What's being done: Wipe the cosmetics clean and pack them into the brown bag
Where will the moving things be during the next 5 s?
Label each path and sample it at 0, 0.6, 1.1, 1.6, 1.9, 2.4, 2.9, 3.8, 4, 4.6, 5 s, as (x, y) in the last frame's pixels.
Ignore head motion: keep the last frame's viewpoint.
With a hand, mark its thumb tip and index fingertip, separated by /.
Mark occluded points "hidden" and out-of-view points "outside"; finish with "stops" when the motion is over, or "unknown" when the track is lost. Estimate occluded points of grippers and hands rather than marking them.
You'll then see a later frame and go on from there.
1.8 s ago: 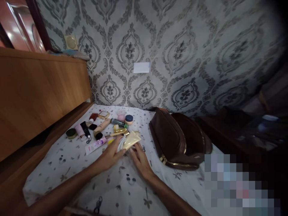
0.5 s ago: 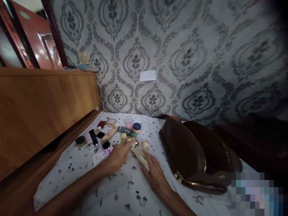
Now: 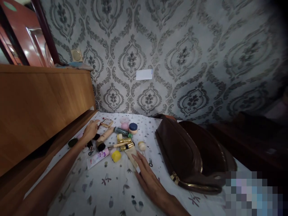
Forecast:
cream cosmetic tube with white cap: (133, 160) (135, 161) (133, 160) (133, 159) (134, 159) (133, 160) (137, 157) (138, 153) stops
round pink compact with rose-gold band: (107, 123) (107, 123) (112, 123) (112, 125) (110, 125) (128, 120) (128, 130) (131, 179) (129, 178) (132, 177) (136, 180)
white wipe: hidden hidden hidden hidden hidden hidden hidden (121, 172) (118, 166) (123, 169) (129, 168)
right hand: (138, 172)/(132, 155) (135, 171)/(135, 154) (135, 179)/(134, 155) (136, 177)/(134, 156) (136, 176)/(133, 156) (138, 178)/(134, 157) (146, 164)/(141, 154) (128, 186)/(129, 163) (125, 187)/(130, 162) (127, 186)/(133, 155) (128, 186)/(134, 154)

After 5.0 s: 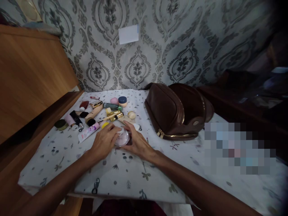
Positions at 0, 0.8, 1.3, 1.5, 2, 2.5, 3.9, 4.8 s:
round pink compact with rose-gold band: (122, 138) (121, 137) (122, 138) (121, 139) (128, 140) (128, 140) (126, 134) (129, 134)
white wipe: (119, 133) (111, 141) (110, 139) (110, 137) (124, 142) (126, 137) (113, 149) (123, 143)
left hand: (117, 133)/(121, 133) (106, 139)/(114, 144) (111, 133)/(116, 130) (111, 131)/(117, 128) (117, 137)/(129, 136) (120, 143)/(130, 144) (115, 141)/(112, 139) (117, 145)/(126, 144)
right hand: (119, 147)/(123, 121) (119, 148)/(119, 127) (119, 148)/(119, 129) (121, 149)/(121, 127) (121, 150)/(123, 121) (121, 150)/(122, 121) (124, 136)/(124, 127) (123, 145)/(126, 124)

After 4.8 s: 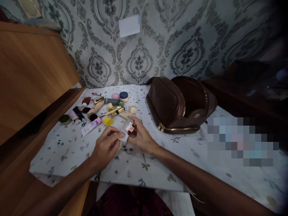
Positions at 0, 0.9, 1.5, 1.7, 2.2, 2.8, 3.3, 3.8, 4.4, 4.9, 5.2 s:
round pink compact with rose-gold band: (130, 127) (123, 137) (125, 128) (127, 126) (123, 135) (129, 123) (126, 132) (127, 127) (130, 128) (125, 137) (129, 138)
white wipe: (123, 135) (113, 129) (112, 137) (116, 136) (114, 130) (117, 141) (115, 136) (113, 135) (118, 134) (118, 127) (122, 126)
left hand: (117, 137)/(126, 135) (113, 125)/(119, 124) (115, 130)/(116, 129) (116, 133)/(120, 132) (113, 125)/(119, 123) (118, 135)/(119, 135) (116, 130)/(118, 128) (113, 126)/(114, 126) (117, 128)/(119, 126) (117, 124)/(121, 122) (120, 127)/(124, 124)
right hand: (123, 137)/(127, 118) (121, 147)/(120, 123) (121, 141)/(125, 121) (122, 137)/(128, 119) (119, 148)/(120, 126) (125, 131)/(131, 118) (121, 145)/(122, 122) (124, 137)/(127, 119) (128, 127)/(127, 120) (127, 130)/(119, 128) (128, 127)/(123, 128)

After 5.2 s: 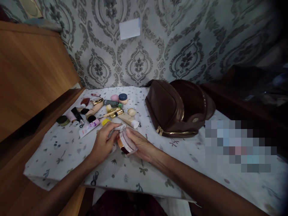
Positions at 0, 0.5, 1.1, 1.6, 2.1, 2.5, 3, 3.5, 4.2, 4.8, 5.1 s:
round pink compact with rose-gold band: (126, 142) (130, 129) (123, 135) (127, 129) (129, 129) (127, 138) (124, 138) (123, 142) (122, 141) (120, 141) (124, 129)
white wipe: (120, 129) (130, 137) (123, 131) (122, 137) (118, 138) (111, 139) (110, 132) (116, 136) (111, 134) (107, 131) (110, 138)
left hand: (117, 130)/(122, 127) (123, 140)/(135, 136) (116, 133)/(127, 128) (121, 142)/(130, 139) (113, 142)/(125, 143) (108, 135)/(116, 135) (112, 132)/(113, 124) (113, 139)/(122, 136) (111, 136)/(116, 133) (109, 132)/(113, 129) (112, 137)/(112, 132)
right hand: (125, 130)/(121, 131) (132, 121)/(128, 122) (127, 126)/(123, 127) (130, 123)/(125, 124) (133, 121)/(128, 127) (130, 123)/(120, 130) (126, 125)/(121, 132) (123, 131)/(118, 135) (122, 134)/(118, 132) (124, 134)/(120, 129) (131, 122)/(124, 124)

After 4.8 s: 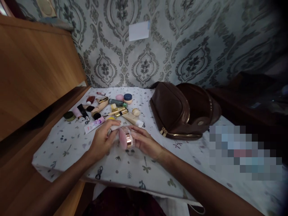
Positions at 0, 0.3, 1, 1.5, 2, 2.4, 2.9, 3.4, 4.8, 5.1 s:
round pink compact with rose-gold band: (126, 138) (131, 127) (129, 134) (130, 135) (129, 133) (130, 129) (127, 139) (132, 125) (134, 126) (137, 120)
white wipe: (114, 128) (116, 135) (121, 131) (125, 137) (117, 134) (123, 141) (121, 132) (123, 137) (130, 119) (128, 125)
left hand: (116, 129)/(120, 126) (119, 134)/(119, 129) (120, 131)/(124, 128) (124, 138)/(131, 135) (117, 134)/(121, 131) (123, 141)/(127, 139) (120, 132)/(124, 130) (123, 137)/(126, 135) (127, 119)/(131, 119) (129, 125)/(131, 124)
right hand: (131, 132)/(126, 127) (138, 120)/(131, 122) (133, 127)/(127, 124) (132, 128)/(125, 126) (135, 125)/(127, 126) (136, 123)/(130, 124) (130, 132)/(126, 127) (138, 121)/(133, 120) (138, 121)/(133, 119) (143, 116)/(139, 116)

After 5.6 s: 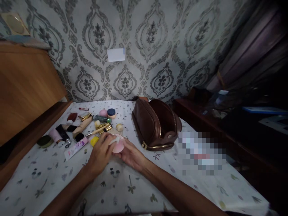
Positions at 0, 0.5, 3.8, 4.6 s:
round pink compact with rose-gold band: (117, 145) (125, 138) hidden hidden
white wipe: (116, 139) (107, 147) hidden hidden
left hand: (114, 141)/(118, 139) (116, 134)/(112, 130) unknown
right hand: (122, 140)/(117, 136) (128, 144)/(124, 133) unknown

